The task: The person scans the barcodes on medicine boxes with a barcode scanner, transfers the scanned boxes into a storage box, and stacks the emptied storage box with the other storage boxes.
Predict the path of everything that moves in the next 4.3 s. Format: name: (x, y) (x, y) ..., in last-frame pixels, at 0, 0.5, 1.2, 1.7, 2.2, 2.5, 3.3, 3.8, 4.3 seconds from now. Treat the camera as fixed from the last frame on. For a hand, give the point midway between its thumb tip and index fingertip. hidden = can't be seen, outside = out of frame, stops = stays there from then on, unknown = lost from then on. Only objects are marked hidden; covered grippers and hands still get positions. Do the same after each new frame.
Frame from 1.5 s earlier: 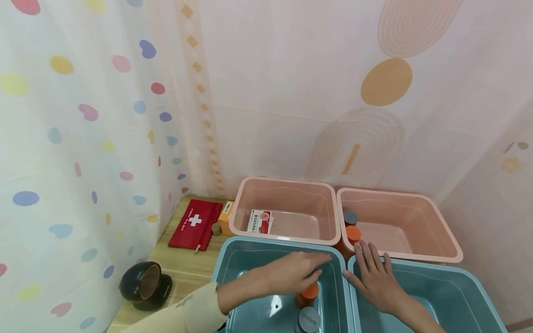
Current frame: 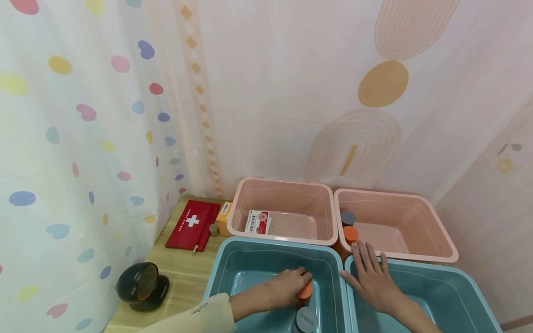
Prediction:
orange medicine bottle: (304, 291) (288, 265) (213, 244) (168, 259) (158, 266) (159, 276) (167, 284) (173, 266) (241, 206)
left hand: (294, 290) (277, 266) (200, 241) (160, 246) (150, 254) (148, 264) (156, 277) (162, 254) (226, 203)

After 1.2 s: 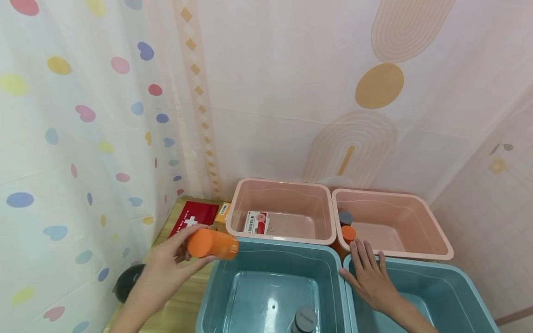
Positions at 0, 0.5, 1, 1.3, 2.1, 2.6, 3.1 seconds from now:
orange medicine bottle: (213, 244) (168, 260) (158, 267) (159, 277) (167, 285) (172, 267) (241, 206)
left hand: (201, 242) (160, 247) (150, 255) (148, 265) (155, 278) (161, 255) (226, 203)

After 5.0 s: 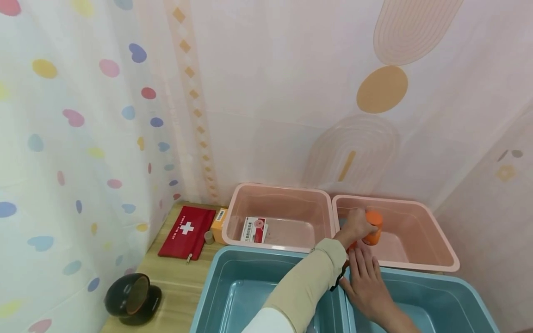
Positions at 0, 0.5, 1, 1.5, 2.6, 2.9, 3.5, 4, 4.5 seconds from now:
orange medicine bottle: (372, 228) (369, 230) (377, 245) stops
gray-capped medicine bottle: (304, 331) (304, 331) (304, 331) (304, 331) hidden hidden hidden (294, 326) (260, 302)
left hand: (360, 222) (355, 222) (344, 210) (333, 249) outside outside outside (289, 327) (253, 291)

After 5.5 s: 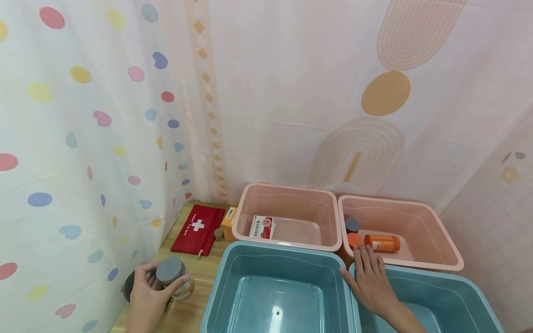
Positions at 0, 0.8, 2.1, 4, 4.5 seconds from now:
gray-capped medicine bottle: (176, 277) (188, 264) (347, 207) hidden (378, 251)
left hand: (164, 265) (178, 255) (340, 199) (360, 228) unknown

